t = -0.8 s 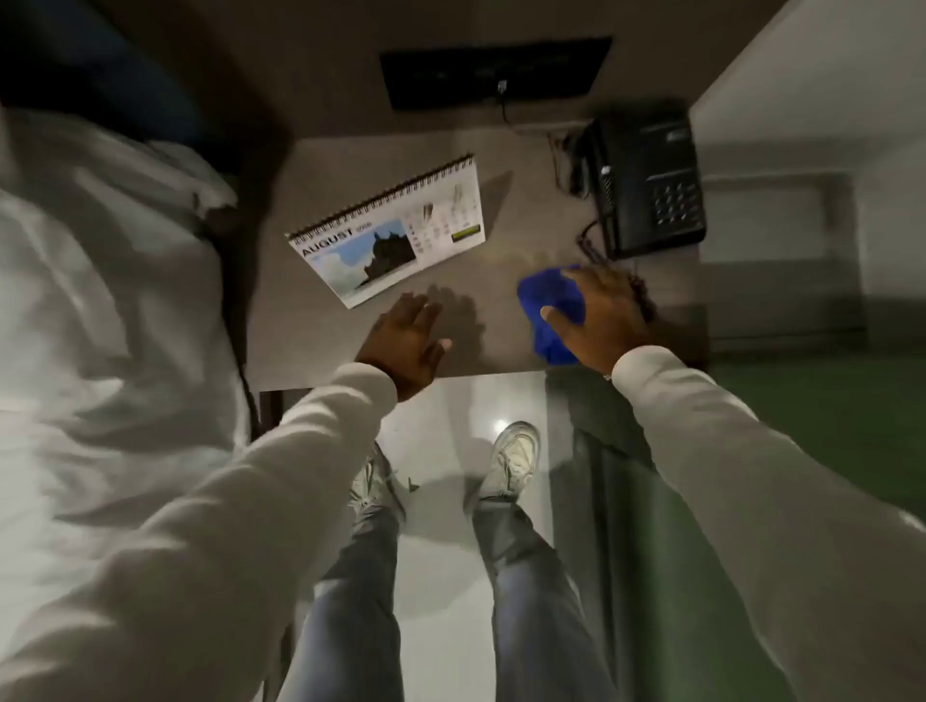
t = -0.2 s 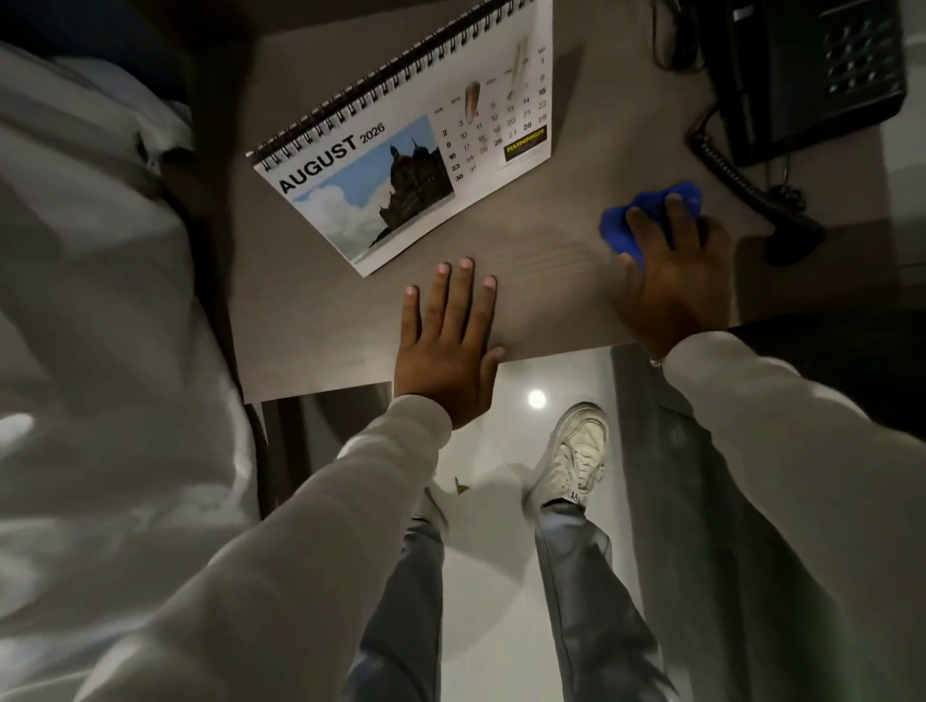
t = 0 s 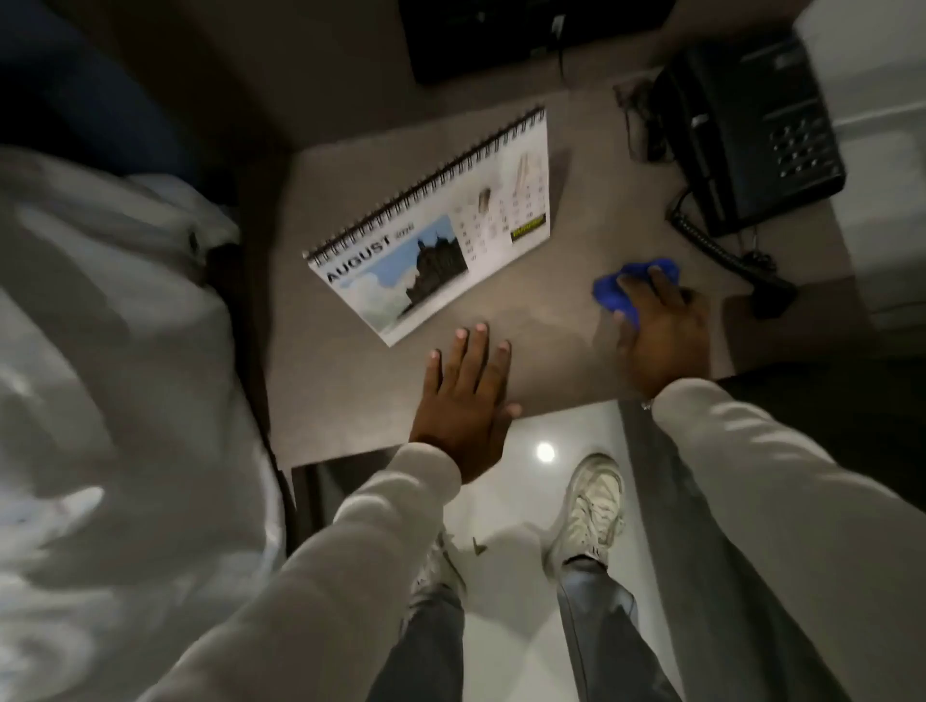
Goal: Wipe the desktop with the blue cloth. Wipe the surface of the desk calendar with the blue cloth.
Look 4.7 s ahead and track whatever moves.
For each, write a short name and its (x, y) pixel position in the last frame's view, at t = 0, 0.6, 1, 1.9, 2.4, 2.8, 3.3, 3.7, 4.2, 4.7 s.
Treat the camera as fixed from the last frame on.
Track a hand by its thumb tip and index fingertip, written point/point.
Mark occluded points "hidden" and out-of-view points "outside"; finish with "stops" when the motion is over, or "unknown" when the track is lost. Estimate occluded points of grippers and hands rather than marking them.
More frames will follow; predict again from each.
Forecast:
blue cloth: (634, 291) (542, 297) (510, 231) (531, 210) (549, 200) (528, 201) (548, 195) (533, 211) (528, 217) (466, 263)
spiral-bound desk calendar: (438, 232) (463, 238) (448, 237) (453, 229) (456, 231) (448, 229) (452, 226) (454, 228) (450, 222) (468, 223)
left hand: (513, 407)/(500, 346) (468, 253)/(491, 138) (465, 265)/(490, 152) (475, 274)/(494, 158) (477, 279)/(495, 156) (470, 281)/(494, 159) (475, 284)/(493, 165) (471, 289)/(497, 166) (461, 288)/(489, 165) (461, 288)/(492, 166)
right hand: (625, 319)/(627, 282) (525, 295)/(550, 265) (480, 236)/(525, 206) (474, 220)/(519, 186) (494, 210)/(539, 179) (465, 220)/(504, 184) (489, 205)/(530, 179) (470, 216)/(511, 185) (465, 220)/(501, 193) (397, 280)/(446, 248)

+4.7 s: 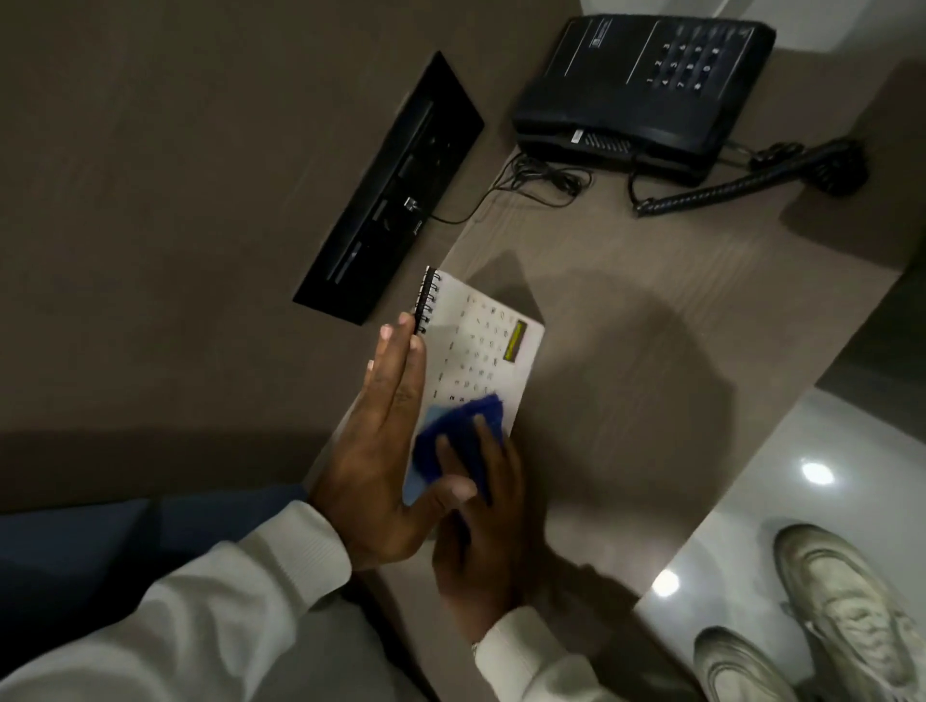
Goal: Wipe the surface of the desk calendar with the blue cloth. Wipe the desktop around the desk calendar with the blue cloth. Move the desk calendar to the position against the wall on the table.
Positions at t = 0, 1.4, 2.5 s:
blue cloth: (459, 440) (668, 296) (610, 358)
spiral-bound desk calendar: (454, 388) (450, 434) (425, 416)
left hand: (473, 467)/(418, 339) (651, 452)/(567, 394) (300, 521)/(368, 460)
right hand: (434, 490)/(445, 432) (679, 394)/(645, 309) (387, 301)/(397, 320)

